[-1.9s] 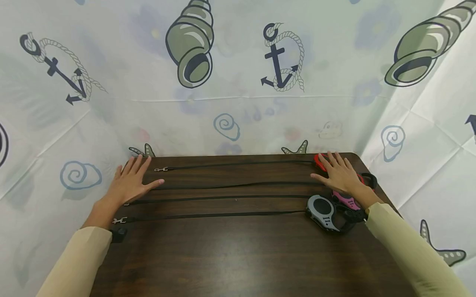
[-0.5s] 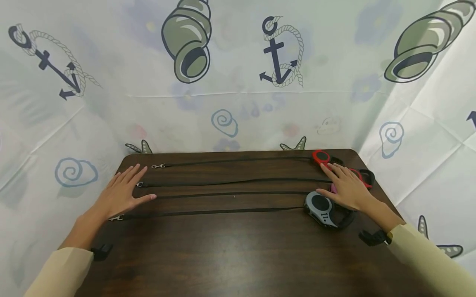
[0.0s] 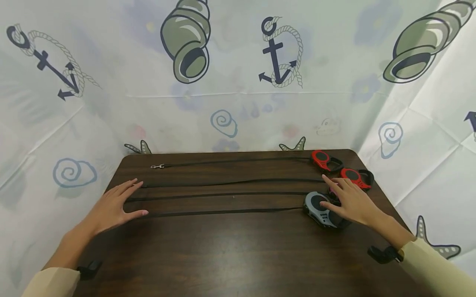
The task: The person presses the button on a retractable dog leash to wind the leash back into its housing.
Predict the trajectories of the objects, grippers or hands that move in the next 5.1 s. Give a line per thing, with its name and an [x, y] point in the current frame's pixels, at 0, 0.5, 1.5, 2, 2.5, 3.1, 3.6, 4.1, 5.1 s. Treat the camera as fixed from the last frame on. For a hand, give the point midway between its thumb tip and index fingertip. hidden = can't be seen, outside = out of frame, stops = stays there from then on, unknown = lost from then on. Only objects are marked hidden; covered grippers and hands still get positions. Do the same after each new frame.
gray retractable dog leash: [322, 210] [322, 210] [322, 210] [322, 210] [322, 210] [322, 210] [324, 206] [326, 198] [331, 191]
left hand: [139, 198] [133, 212] [129, 219] [123, 217] [119, 217] [119, 216] [118, 210] [117, 211] [116, 202]
right hand: [315, 190] [317, 205] [316, 214] [314, 215] [314, 215] [317, 213] [319, 209] [322, 200] [330, 184]

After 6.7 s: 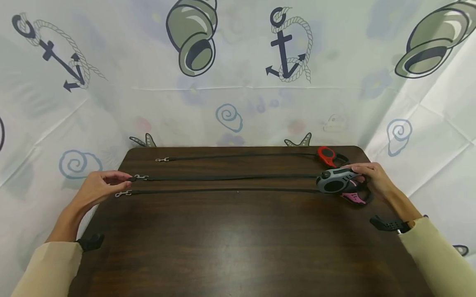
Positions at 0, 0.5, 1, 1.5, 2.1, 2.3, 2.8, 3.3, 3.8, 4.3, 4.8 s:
gray retractable dog leash: [338, 181] [333, 180] [329, 180] [324, 179] [319, 180] [317, 179] [311, 179] [305, 180] [297, 182] [288, 182] [278, 182]
left hand: [126, 182] [131, 180] [136, 179] [143, 178] [151, 177] [155, 177] [162, 177] [168, 178] [173, 180] [179, 181] [185, 182]
right hand: [340, 167] [332, 171] [328, 171] [323, 172] [317, 171] [315, 172] [311, 172] [303, 173] [296, 175] [286, 174] [277, 174]

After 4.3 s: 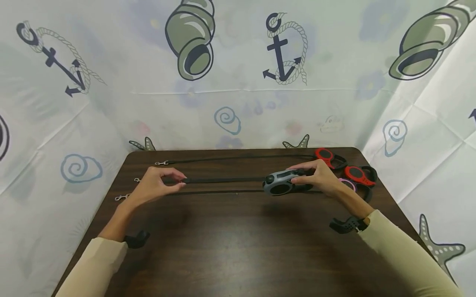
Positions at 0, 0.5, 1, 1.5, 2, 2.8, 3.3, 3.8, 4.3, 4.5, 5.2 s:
gray retractable dog leash: [286, 182] [276, 183] [269, 182] [266, 184] [262, 185] [255, 188] [253, 189] [255, 189] [258, 193] [259, 197] [262, 207]
left hand: [179, 183] [184, 184] [189, 183] [196, 184] [201, 185] [213, 187] [220, 188] [225, 189] [230, 195] [232, 198] [237, 204]
right hand: [284, 175] [275, 175] [269, 175] [265, 177] [260, 178] [253, 181] [251, 182] [253, 182] [256, 185] [257, 188] [260, 195]

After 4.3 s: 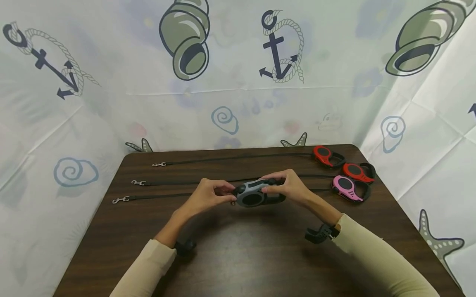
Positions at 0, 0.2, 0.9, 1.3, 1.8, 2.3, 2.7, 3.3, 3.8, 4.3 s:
gray retractable dog leash: [257, 193] [258, 197] [261, 207] [262, 208] stops
left hand: [229, 196] [231, 199] [236, 205] [236, 203] [237, 204] [235, 205] [230, 204] [207, 198] [184, 196] [161, 195]
right hand: [255, 185] [256, 188] [258, 194] [259, 197] [261, 198] [262, 198] [270, 193] [287, 191] [304, 190] [321, 191]

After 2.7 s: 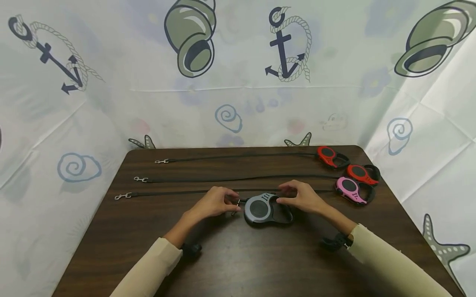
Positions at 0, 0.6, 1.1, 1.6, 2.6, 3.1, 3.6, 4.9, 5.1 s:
left hand: [233, 203] [210, 196] [187, 194] [163, 193] [136, 194] [134, 195] [132, 193] [129, 196] [128, 195]
right hand: [273, 193] [290, 191] [308, 191] [325, 192] [345, 194] [345, 196] [344, 197] [346, 195] [347, 194]

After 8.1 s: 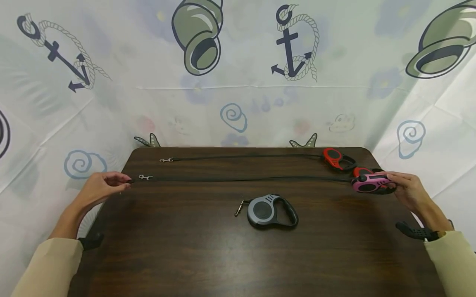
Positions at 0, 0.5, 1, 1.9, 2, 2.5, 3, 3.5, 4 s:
pink retractable dog leash: [373, 184] [373, 183] [371, 180] [366, 178] [366, 178] [363, 180] [357, 179] [350, 177] [343, 176]
left hand: [125, 184] [124, 184] [124, 184] [128, 181] [128, 181] [131, 179] [135, 179] [140, 178] [143, 178]

